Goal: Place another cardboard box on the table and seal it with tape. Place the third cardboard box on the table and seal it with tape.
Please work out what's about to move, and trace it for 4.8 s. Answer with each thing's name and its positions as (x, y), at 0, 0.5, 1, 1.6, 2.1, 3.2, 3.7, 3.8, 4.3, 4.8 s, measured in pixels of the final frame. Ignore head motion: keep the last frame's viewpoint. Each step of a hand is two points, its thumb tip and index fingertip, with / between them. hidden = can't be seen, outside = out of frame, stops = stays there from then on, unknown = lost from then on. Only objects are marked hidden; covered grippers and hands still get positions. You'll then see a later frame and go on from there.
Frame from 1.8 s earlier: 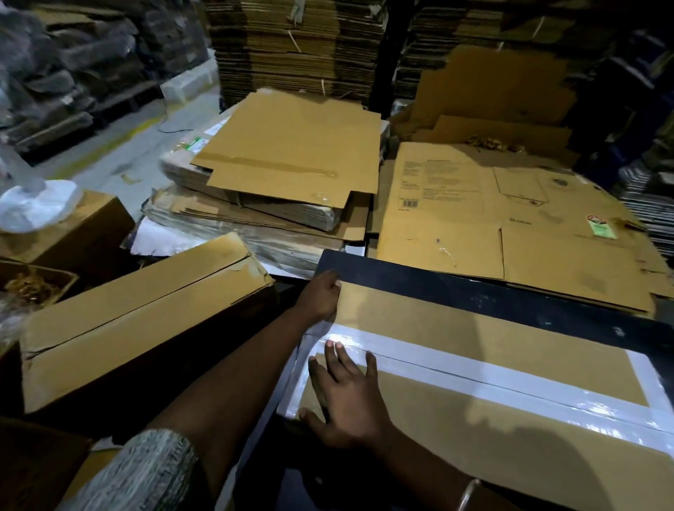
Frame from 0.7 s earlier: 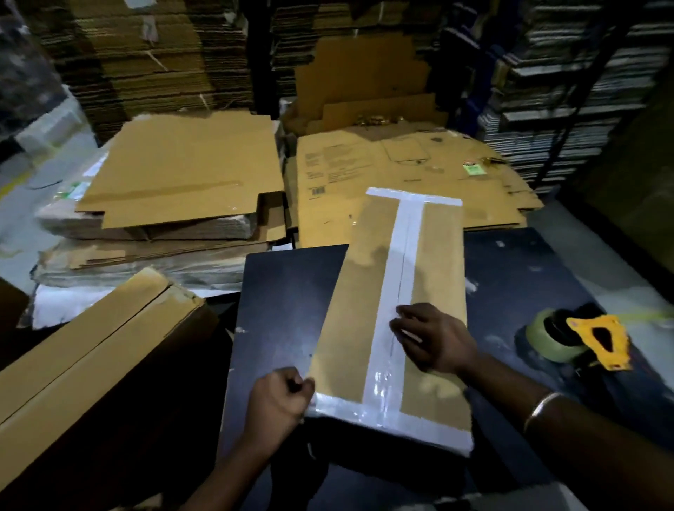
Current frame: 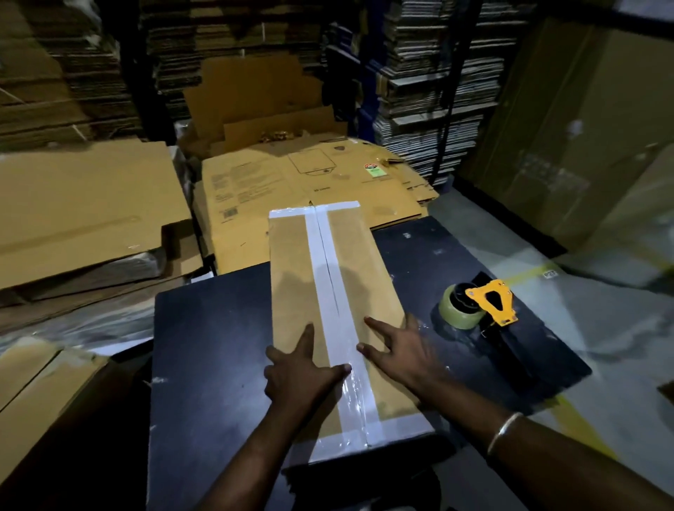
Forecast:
long cardboard box with white tape: (337, 321) (383, 253) (578, 169) (585, 255) (527, 306) (544, 260) stops
left hand: (351, 365)/(307, 323) (390, 286)/(342, 252) (575, 190)/(519, 174) (574, 279)/(543, 268) (548, 332)/(515, 321) (548, 237)/(544, 230) (309, 276)/(303, 272) (252, 314)/(247, 309) outside unknown
right hand: (360, 345)/(370, 315) (399, 270)/(408, 245) (573, 181)/(569, 167) (587, 275)/(582, 266) (557, 326)/(548, 313) (569, 247)/(564, 246) (359, 268)/(358, 271) (312, 297)/(319, 302) outside outside

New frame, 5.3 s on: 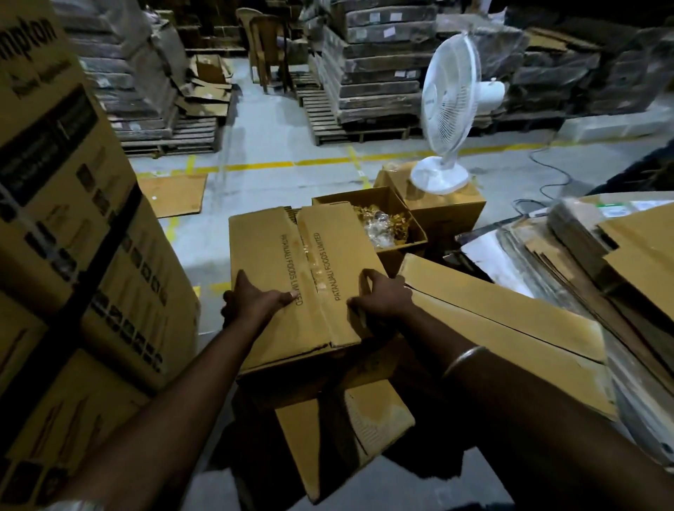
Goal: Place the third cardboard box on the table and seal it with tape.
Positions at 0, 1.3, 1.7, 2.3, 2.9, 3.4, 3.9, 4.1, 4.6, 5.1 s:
Patanjali Foods cardboard box: (309, 290) outside hidden hidden hidden hidden hidden hidden hidden hidden
left hand: (301, 291)/(244, 275) outside outside unknown
right hand: (345, 300)/(362, 275) outside unknown

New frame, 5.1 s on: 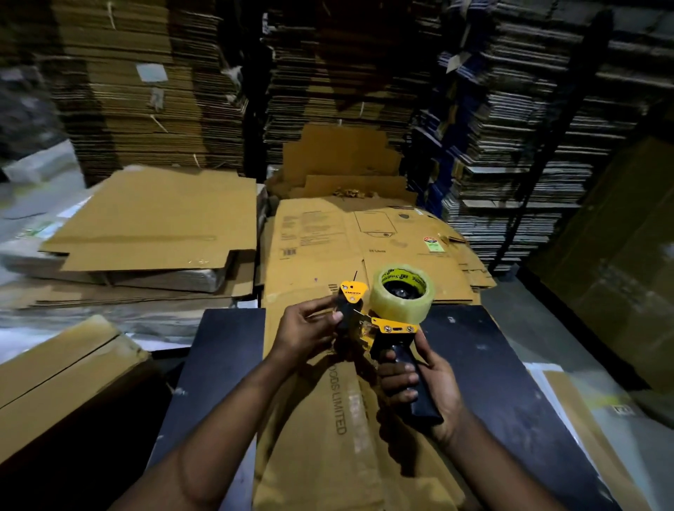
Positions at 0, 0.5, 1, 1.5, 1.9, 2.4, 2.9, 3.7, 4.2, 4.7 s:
yellow and black tape dispenser with clear tape roll: (422, 314) (409, 316) (394, 319) (391, 318) (399, 306) (403, 300) (403, 304) (390, 316) stops
left hand: (339, 316)/(338, 296) (334, 327)/(332, 319) (363, 316)/(362, 335) (359, 329)/(364, 331) (346, 318)/(332, 295) (337, 304)/(336, 301) (330, 308)/(332, 303) (319, 297)/(323, 291) (321, 302)/(337, 294) (361, 341)/(337, 299)

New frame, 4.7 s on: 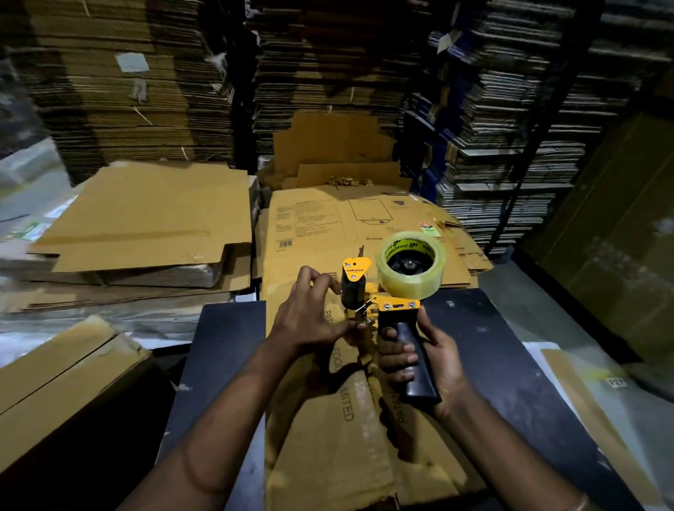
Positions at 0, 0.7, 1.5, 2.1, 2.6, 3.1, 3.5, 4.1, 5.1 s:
yellow and black tape dispenser with clear tape roll: (396, 301) (388, 311) (371, 300) (365, 293) (361, 295) (359, 304) (362, 314) (366, 320) (370, 299)
left hand: (364, 329)/(338, 288) (328, 324)/(325, 303) (350, 239)/(341, 208) (374, 248)/(358, 216) (292, 287)/(299, 311) (324, 323)/(329, 327) (326, 315)/(322, 316) (325, 320)/(325, 320) (341, 264)/(339, 270)
right hand: (408, 307)/(384, 336) (401, 322)/(382, 352) (380, 316)/(375, 351) (353, 326)/(348, 345) (366, 322)/(372, 347) (369, 331)/(373, 359) (373, 354)/(379, 373) (376, 369)/(382, 375) (360, 327)/(372, 353)

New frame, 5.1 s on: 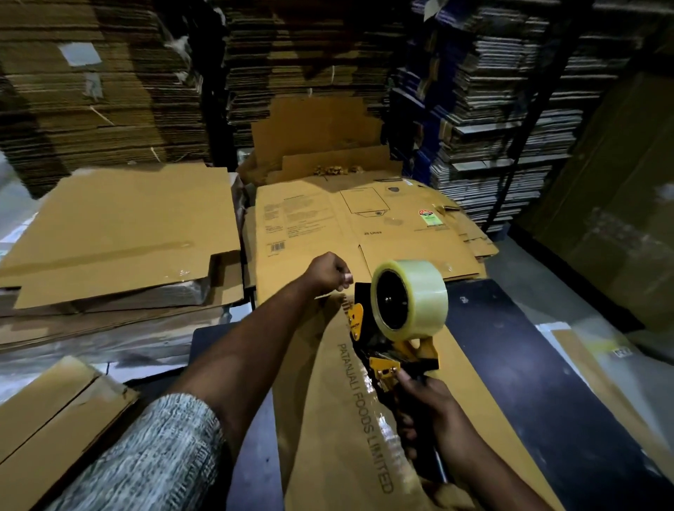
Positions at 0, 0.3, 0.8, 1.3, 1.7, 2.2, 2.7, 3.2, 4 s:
Patanjali Foods cardboard box: (388, 411) (388, 411) (388, 411) (387, 418) (393, 426) (380, 409) (367, 366) (364, 368) (364, 345)
yellow and black tape dispenser with clear tape roll: (398, 337) (395, 338) (392, 340) (379, 342) (411, 401) (396, 381) (397, 367) (406, 386) (432, 410)
left hand: (348, 277)/(346, 283) (348, 282)/(347, 288) (349, 298)/(349, 295) (340, 303)/(348, 297) (356, 306)/(356, 299) (355, 331)/(361, 307) (348, 301)/(350, 285) (365, 345)/(375, 337) (391, 357)/(403, 333)
right hand: (392, 377)/(409, 406) (386, 376)/(393, 402) (384, 376)/(388, 401) (376, 377)/(388, 413) (414, 463)/(424, 487) (398, 429)/(413, 458) (400, 409)/(413, 437) (411, 434)/(423, 465) (440, 471)/(460, 502)

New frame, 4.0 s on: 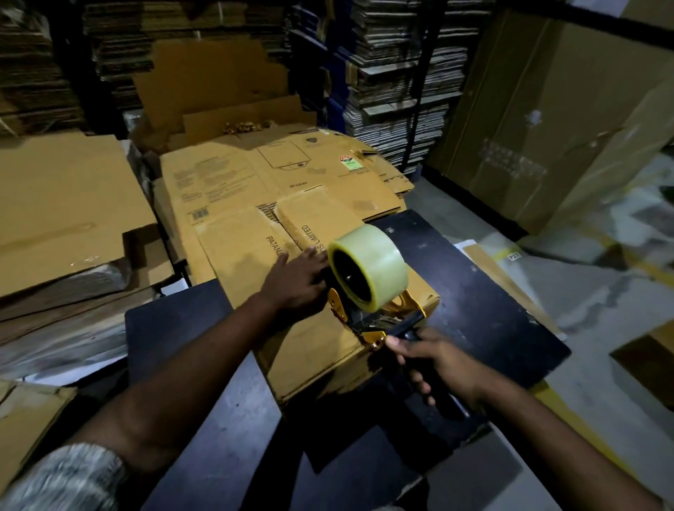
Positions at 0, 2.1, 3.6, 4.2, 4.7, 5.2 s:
Patanjali Foods cardboard box: (307, 279) (323, 263) (319, 258) (321, 266) (323, 266) (339, 261)
yellow and black tape dispenser with clear tape roll: (372, 300) (422, 394) (417, 368) (474, 359) (497, 334) (471, 267)
left hand: (333, 276)/(340, 257) (384, 319)/(384, 317) (370, 333)/(377, 331) (377, 326)/(385, 317) (380, 317)/(408, 275) (373, 309)/(352, 264)
right hand: (384, 341)/(402, 361) (421, 448)/(419, 405) (419, 423)/(412, 420) (466, 405)/(460, 420) (488, 381)/(469, 388) (469, 307)/(443, 326)

